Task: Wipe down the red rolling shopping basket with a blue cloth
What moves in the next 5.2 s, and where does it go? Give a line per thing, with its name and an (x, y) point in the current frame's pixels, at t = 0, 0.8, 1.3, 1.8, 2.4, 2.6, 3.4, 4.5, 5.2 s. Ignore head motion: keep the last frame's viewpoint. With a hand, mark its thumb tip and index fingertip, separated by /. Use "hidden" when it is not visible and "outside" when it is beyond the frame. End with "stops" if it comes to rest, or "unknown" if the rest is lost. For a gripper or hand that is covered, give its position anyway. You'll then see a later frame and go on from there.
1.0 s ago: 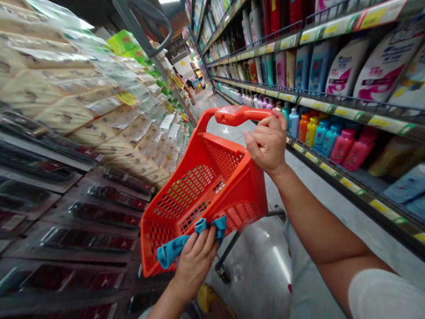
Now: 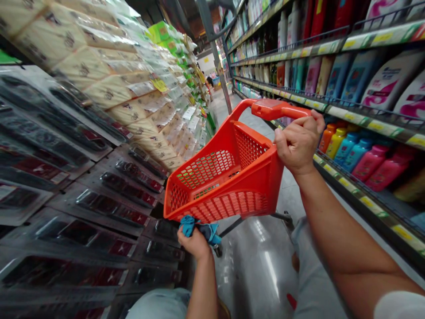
red rolling shopping basket: (227, 173) (222, 169) (231, 167) (231, 171) (238, 163) (249, 152) (237, 166) hidden (167, 226)
blue cloth: (199, 230) (252, 206) (256, 212) (251, 233) (211, 209) (215, 226) (291, 146) (309, 186) (269, 175)
left hand: (193, 221)/(188, 217) (247, 197)/(229, 188) (250, 203)/(236, 192) (242, 221)/(232, 209) (217, 216)/(204, 194) (244, 256)/(190, 221) (218, 203)/(222, 211) unknown
right hand: (277, 130)/(278, 146) (262, 157)/(262, 170) (285, 142)/(292, 167) (259, 163)/(264, 184) (236, 226)/(206, 217) unknown

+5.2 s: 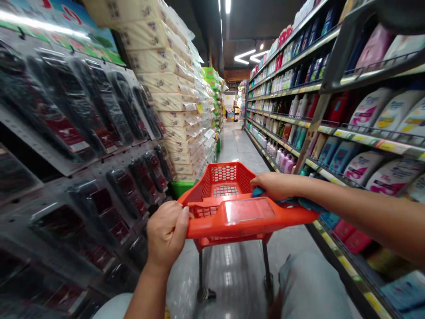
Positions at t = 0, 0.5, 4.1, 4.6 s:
red rolling shopping basket: (229, 202) (225, 209) (282, 221) (273, 215)
blue cloth: (282, 198) (252, 192) (302, 229) (298, 244)
left hand: (187, 209)/(194, 225) (187, 208)/(192, 227) (235, 225)/(238, 218) (270, 256)/(275, 239)
right hand: (261, 195)/(254, 197) (231, 201)/(224, 205) (311, 196)/(308, 194) (303, 230)/(298, 218)

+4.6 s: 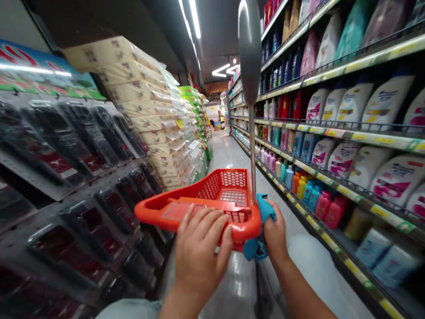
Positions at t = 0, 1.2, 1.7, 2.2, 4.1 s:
red rolling shopping basket: (216, 199) (197, 216) (204, 207) (209, 198) (212, 203)
blue cloth: (260, 226) (226, 228) (245, 205) (248, 210) (270, 216)
left hand: (219, 229)/(225, 218) (137, 232)/(137, 242) unknown
right hand: (261, 214)/(260, 205) (225, 228)/(224, 219) (245, 205)/(247, 193) (251, 206)/(253, 200) (263, 202)/(263, 201)

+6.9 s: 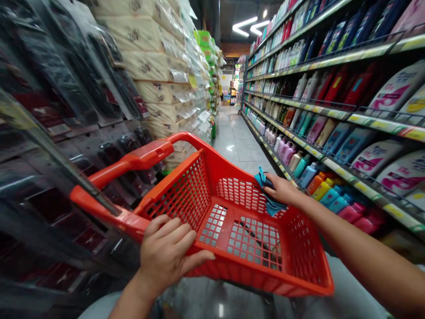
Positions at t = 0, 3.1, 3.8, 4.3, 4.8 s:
red rolling shopping basket: (222, 220) (213, 271) (198, 229) (197, 223) (202, 229)
blue cloth: (269, 192) (271, 241) (222, 158) (137, 152) (170, 168)
left hand: (210, 247)/(193, 244) (162, 293)/(131, 273) (137, 225)/(110, 204) (142, 215)/(128, 193) unknown
right hand: (266, 186)/(262, 180) (274, 244)/(258, 216) (221, 154)/(210, 145) (140, 159)/(130, 158) (180, 180)/(171, 179)

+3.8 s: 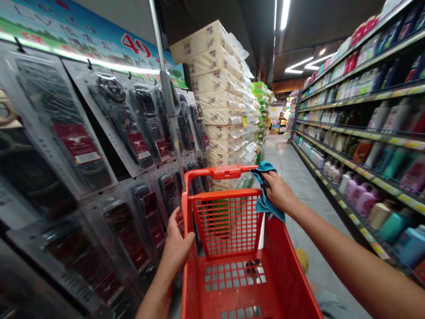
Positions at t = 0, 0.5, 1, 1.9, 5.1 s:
red rolling shopping basket: (236, 257) (236, 250) (239, 258) (247, 277) hidden
blue cloth: (267, 190) (201, 173) (220, 190) hidden outside
left hand: (191, 231)/(179, 208) (196, 224)/(190, 203) unknown
right hand: (266, 185)/(256, 175) (201, 179)/(196, 177) (227, 203)/(219, 200) unknown

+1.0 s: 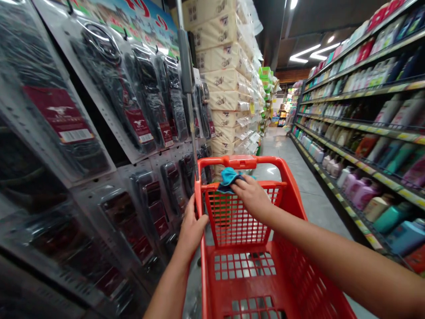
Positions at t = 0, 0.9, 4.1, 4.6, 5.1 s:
red rolling shopping basket: (252, 251) (262, 271) hidden (285, 314) (275, 287)
blue cloth: (229, 180) hidden outside hidden outside

